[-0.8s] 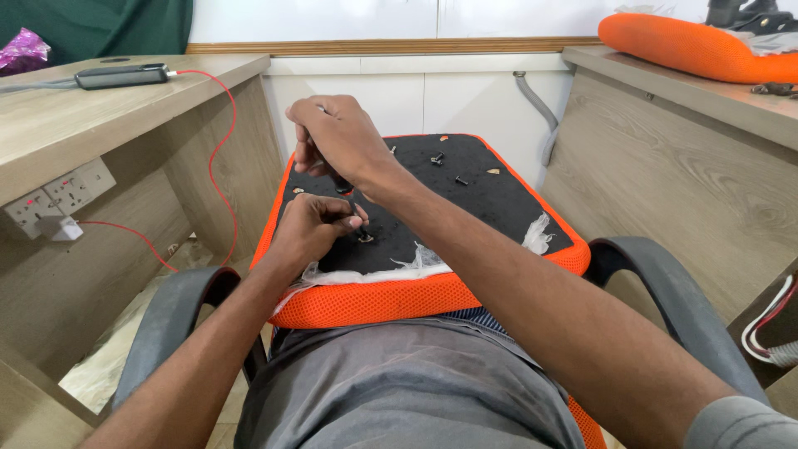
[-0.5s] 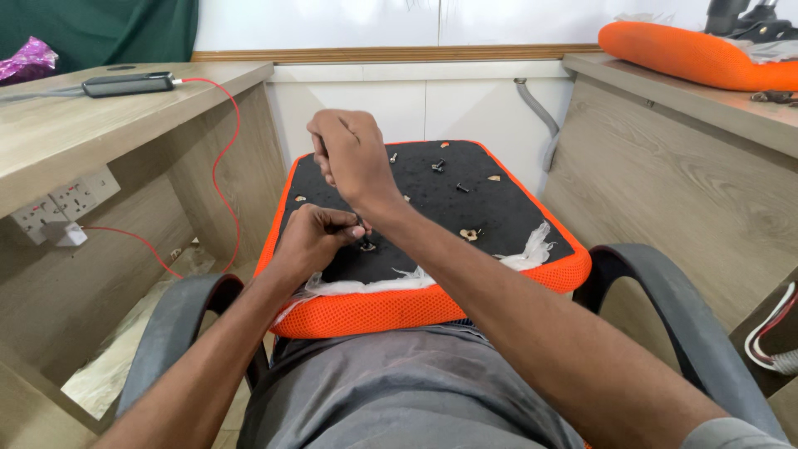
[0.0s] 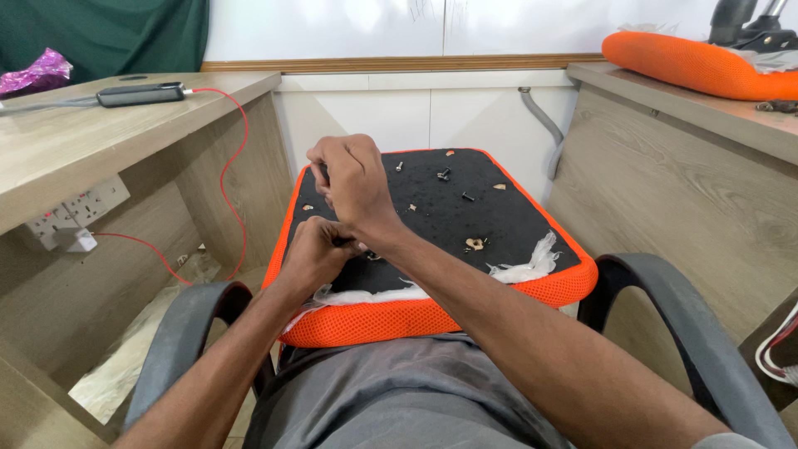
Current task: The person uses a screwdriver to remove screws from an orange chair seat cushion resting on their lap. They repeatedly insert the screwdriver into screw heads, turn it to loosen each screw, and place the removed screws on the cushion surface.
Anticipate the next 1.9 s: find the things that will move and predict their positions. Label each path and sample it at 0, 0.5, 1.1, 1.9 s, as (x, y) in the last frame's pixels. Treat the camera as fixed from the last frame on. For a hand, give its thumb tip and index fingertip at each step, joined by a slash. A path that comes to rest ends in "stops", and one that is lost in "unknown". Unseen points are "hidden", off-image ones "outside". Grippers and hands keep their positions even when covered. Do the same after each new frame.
black and red screwdriver: (337, 200) (352, 201) (465, 198) (502, 199)
left hand: (362, 246)/(365, 232) (369, 244)/(371, 232) (355, 239)/(358, 233) (326, 231)/(326, 220)
right hand: (320, 145)/(325, 184) (334, 145)/(345, 178) (498, 136)/(504, 165) (553, 143)/(544, 161)

